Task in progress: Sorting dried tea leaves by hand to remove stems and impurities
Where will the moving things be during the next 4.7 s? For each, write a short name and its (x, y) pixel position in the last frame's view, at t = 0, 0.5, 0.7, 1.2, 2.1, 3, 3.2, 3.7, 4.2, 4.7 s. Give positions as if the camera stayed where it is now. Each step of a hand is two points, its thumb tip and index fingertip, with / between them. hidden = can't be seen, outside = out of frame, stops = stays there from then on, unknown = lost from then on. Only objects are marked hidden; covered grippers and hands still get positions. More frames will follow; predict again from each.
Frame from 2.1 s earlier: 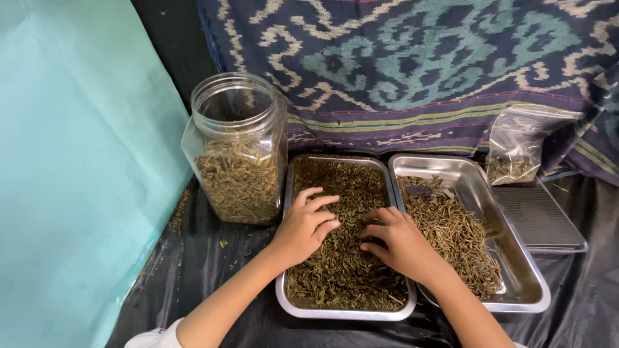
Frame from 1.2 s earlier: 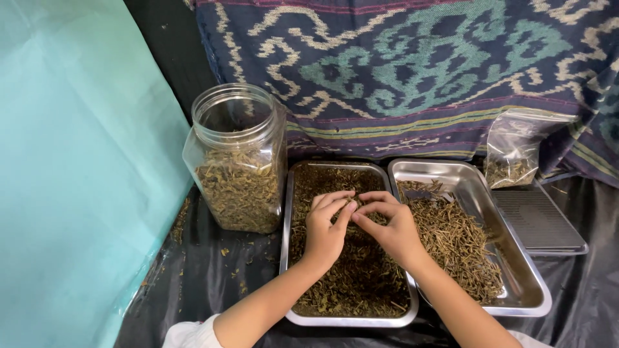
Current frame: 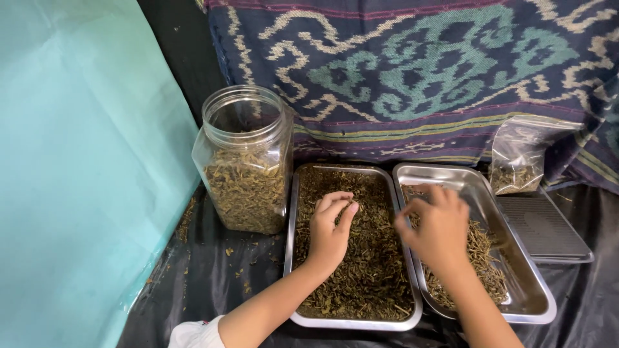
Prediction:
small dried tea leaf piece: (353, 201) (294, 140) (248, 115) hidden hidden hidden hidden hidden hidden hidden
left hand: (354, 204)/(358, 210) (291, 136)/(287, 137) (245, 117)/(243, 118) (240, 122)/(235, 106) (306, 230)/(313, 228) (305, 223)/(311, 220) (342, 226)/(340, 227) (363, 230)/(358, 229) (362, 232)/(360, 230) (333, 239)/(329, 229)
right hand: (402, 219)/(408, 219) (407, 229)/(421, 234) (405, 228)/(417, 231) (402, 228)/(418, 233) (367, 270)/(373, 247) (361, 265)/(362, 239) (364, 243)/(362, 226) (373, 232)/(371, 230) (375, 231)/(373, 228) (416, 214)/(418, 210)

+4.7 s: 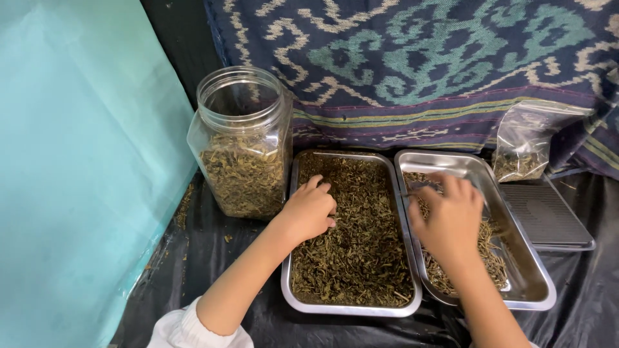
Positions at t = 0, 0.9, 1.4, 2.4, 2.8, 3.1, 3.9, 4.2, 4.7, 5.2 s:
left hand: (332, 227)/(328, 217) (356, 216)/(351, 215) (349, 223)/(344, 211) (341, 207)/(344, 204) (338, 209)/(338, 208) (341, 209)/(338, 207) (339, 209)/(338, 209) (331, 215)/(336, 213) (334, 215)/(332, 214) (339, 211)/(336, 212)
right hand: (417, 201)/(419, 198) (365, 220)/(364, 209) (383, 207)/(391, 206) (443, 229)/(446, 224) (373, 214)/(368, 199) (360, 203)/(360, 193) (370, 206)/(378, 211) (374, 216)/(374, 213) (396, 209)/(398, 206) (404, 221)/(406, 208)

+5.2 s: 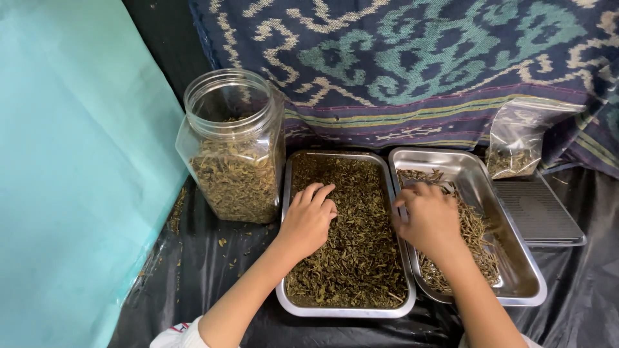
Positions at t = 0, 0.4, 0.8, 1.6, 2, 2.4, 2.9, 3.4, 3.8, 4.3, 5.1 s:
left hand: (332, 214)/(330, 215) (345, 217)/(344, 216) (340, 210)/(342, 212) (326, 214)/(327, 212) (327, 213)/(325, 214) (340, 213)/(333, 213) (352, 224)/(346, 220) (336, 217)/(341, 220) (322, 221)/(324, 232) (316, 256)/(309, 251) (342, 232)/(345, 224)
right hand: (398, 222)/(399, 209) (356, 221)/(352, 216) (362, 217)/(360, 214) (399, 207)/(406, 210) (428, 216)/(440, 220) (362, 227)/(361, 215) (362, 227)/(364, 225) (424, 218)/(430, 219) (367, 243)/(374, 222) (359, 253)/(363, 227) (360, 227)/(360, 222)

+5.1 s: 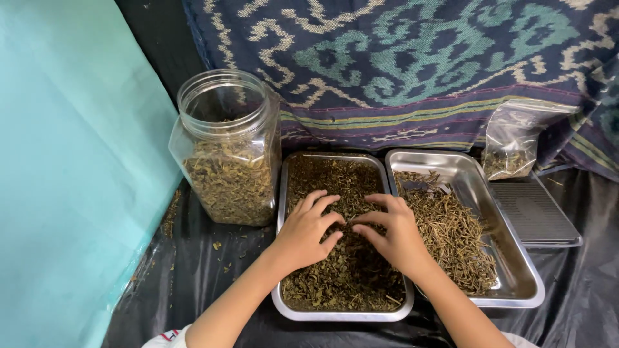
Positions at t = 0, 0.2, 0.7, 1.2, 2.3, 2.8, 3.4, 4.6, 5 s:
small dried tea leaf piece: (350, 224) (357, 220) (354, 226) (341, 170) hidden hidden hidden hidden hidden
left hand: (339, 233)/(341, 225) (345, 229)/(345, 211) (354, 229)/(355, 221) (332, 166)/(335, 164) (315, 225)/(319, 220) (324, 220)/(323, 215) (293, 138)/(286, 139) (336, 229)/(328, 222) (321, 235)/(321, 232)
right hand: (356, 228)/(356, 223) (360, 222)/(359, 217) (355, 229)/(349, 228) (364, 209)/(355, 212) (355, 240)/(358, 219) (354, 240)/(356, 220) (355, 241)/(356, 220) (359, 226)/(358, 218) (349, 245)/(347, 237)

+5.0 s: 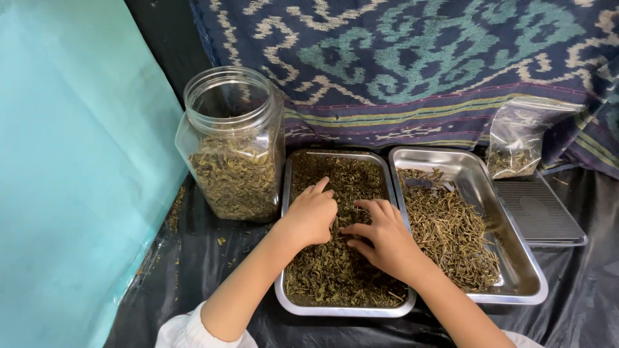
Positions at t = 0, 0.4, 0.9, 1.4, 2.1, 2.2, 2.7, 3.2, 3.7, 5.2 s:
left hand: (324, 232)/(323, 229) (310, 222)/(312, 222) (311, 229)/(312, 230) (342, 228)/(338, 230) (308, 232)/(311, 230) (310, 232)/(312, 229) (348, 230)/(344, 227) (349, 222)/(350, 205) (354, 219)/(358, 212) (349, 210)/(351, 209)
right hand: (351, 242)/(349, 234) (354, 242)/(354, 234) (348, 243)/(355, 240) (354, 227)/(354, 223) (412, 211)/(416, 207) (432, 218)/(434, 215) (358, 228)/(356, 217) (377, 219)/(377, 215) (410, 224)/(416, 211) (393, 220)/(395, 209)

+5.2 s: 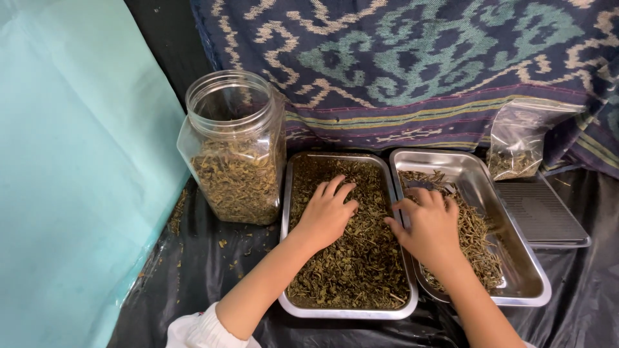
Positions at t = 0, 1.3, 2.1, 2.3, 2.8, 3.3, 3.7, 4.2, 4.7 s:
pale dried tea stem: (398, 297) (398, 297) (398, 297) (398, 297) (398, 297) (398, 297) (391, 291) (367, 231) hidden
left hand: (350, 212)/(352, 211) (364, 217)/(363, 216) (340, 224)/(339, 219) (342, 227)/(341, 222) (350, 240)/(341, 226) (345, 226)/(339, 225) (346, 230)/(343, 221) (346, 228)/(341, 224) (343, 221)/(341, 221)
right hand: (394, 221)/(396, 211) (375, 217)/(372, 216) (398, 237)/(395, 226) (383, 241)/(382, 238) (387, 217)/(385, 217) (405, 241)/(398, 234) (393, 298)/(387, 292) (368, 229)/(374, 227) (402, 220)/(403, 208)

